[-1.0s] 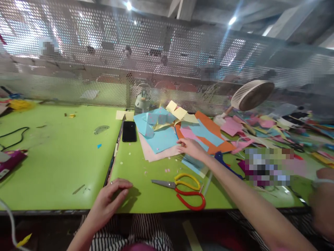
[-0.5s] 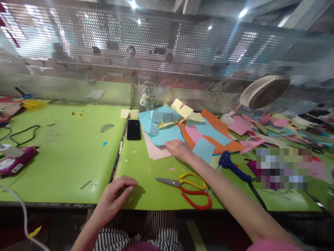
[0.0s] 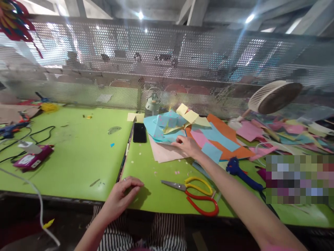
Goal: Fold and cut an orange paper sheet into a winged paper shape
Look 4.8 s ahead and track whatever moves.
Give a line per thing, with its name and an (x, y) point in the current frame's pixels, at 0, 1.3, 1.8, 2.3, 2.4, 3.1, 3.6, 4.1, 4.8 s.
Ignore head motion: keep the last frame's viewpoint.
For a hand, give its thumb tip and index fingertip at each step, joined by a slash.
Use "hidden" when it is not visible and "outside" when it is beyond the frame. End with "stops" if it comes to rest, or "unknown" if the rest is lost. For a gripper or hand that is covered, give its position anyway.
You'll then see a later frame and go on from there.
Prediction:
orange paper sheet: (220, 139) (220, 139) (220, 139) (206, 135) (209, 131) (168, 162) (169, 164) (152, 178) (159, 187)
large light blue paper sheet: (166, 132) (167, 166) (138, 97) (132, 102) (128, 94) (144, 115) (145, 120) stops
small light blue paper sheet: (210, 154) (210, 154) (210, 154) (222, 157) (224, 160) (234, 189) (233, 181) stops
left hand: (139, 187)/(143, 187) (149, 175)/(154, 175) (106, 81)/(106, 78) (139, 97)/(143, 92) (141, 88)/(145, 83) (150, 125)/(151, 124) (150, 186)/(156, 186) (120, 181)/(130, 170) (133, 191)/(140, 185)
right hand: (171, 143)/(177, 146) (194, 152)/(194, 149) (189, 149)/(191, 144) (214, 126)/(214, 129) (227, 122)/(224, 123) (179, 187)/(174, 186) (178, 204)/(176, 190) (194, 183)/(196, 173) (180, 195)/(169, 194)

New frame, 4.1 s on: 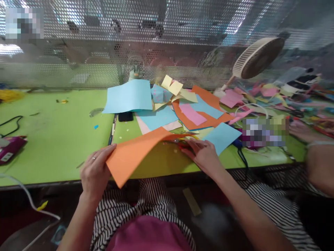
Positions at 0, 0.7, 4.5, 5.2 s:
orange paper sheet: (142, 151) (150, 157) (162, 147) (165, 149)
left hand: (108, 156)/(116, 145) (124, 163)/(130, 157) (143, 182)/(142, 158) (145, 183)/(144, 161)
right hand: (182, 148)/(184, 140) (168, 159)/(158, 160) unknown

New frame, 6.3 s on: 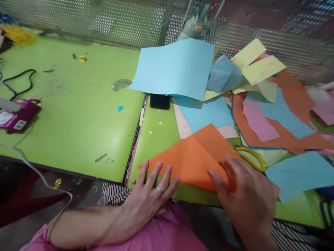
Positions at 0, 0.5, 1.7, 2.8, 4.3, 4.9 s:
orange paper sheet: (199, 160) (201, 163) (196, 163) (193, 166) stops
right hand: (207, 172)/(218, 160) (168, 220)/(177, 181) (194, 141)/(199, 146) (192, 144)/(196, 149) (189, 142)/(195, 145) (193, 144)/(195, 147)

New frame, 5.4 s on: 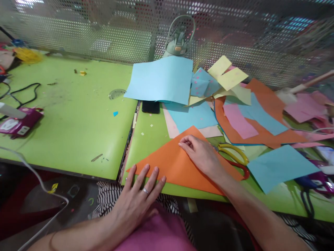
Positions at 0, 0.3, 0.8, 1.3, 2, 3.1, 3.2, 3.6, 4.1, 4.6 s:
orange paper sheet: (182, 162) (182, 162) (183, 161) (184, 162) (183, 170) (182, 168) (182, 169) (182, 149) (164, 154) (159, 173)
left hand: (159, 207)/(165, 177) (160, 206)/(165, 178) (155, 202)/(157, 175) (139, 169)/(134, 158) (137, 178)/(136, 167) (126, 170)/(130, 176) (120, 169)/(130, 175) (142, 170)/(138, 181) (152, 192)/(157, 195) (146, 183)/(146, 185)
right hand: (180, 142)/(181, 145) (180, 142)/(181, 145) (179, 141)/(181, 143) (181, 141)/(182, 142) (145, 169)/(148, 157) (143, 161)/(151, 161) (144, 163)/(152, 163) (153, 178)/(149, 164) (165, 177)/(161, 174) (161, 213)/(162, 219)

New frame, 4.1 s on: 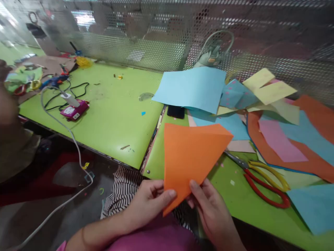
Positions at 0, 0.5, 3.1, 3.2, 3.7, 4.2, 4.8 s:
orange paper sheet: (189, 157) (184, 174) (186, 174) (187, 171) (184, 167) stops
left hand: (176, 187)/(178, 194) (170, 179)/(167, 183) (176, 164)/(172, 170) (178, 161)/(175, 167) (165, 151)/(168, 150) (167, 168)/(172, 159) (168, 168)/(172, 158)
right hand: (189, 179)/(183, 177) (181, 213)/(179, 220) unknown

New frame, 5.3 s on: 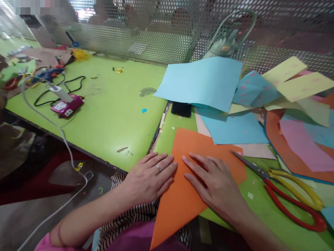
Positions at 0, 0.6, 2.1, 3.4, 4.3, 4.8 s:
orange paper sheet: (190, 178) (190, 178) (192, 181) (194, 176) (192, 164) (191, 158)
left hand: (172, 179)/(177, 164) (173, 180)/(177, 165) (171, 178)/(171, 172) (177, 188)/(179, 165) (180, 194)/(176, 156) (179, 182)/(177, 151)
right hand: (188, 172)/(184, 157) (188, 172)/(184, 156) (162, 169)/(161, 169) (216, 190)/(213, 178) (213, 182)/(209, 164) (204, 188)/(196, 171)

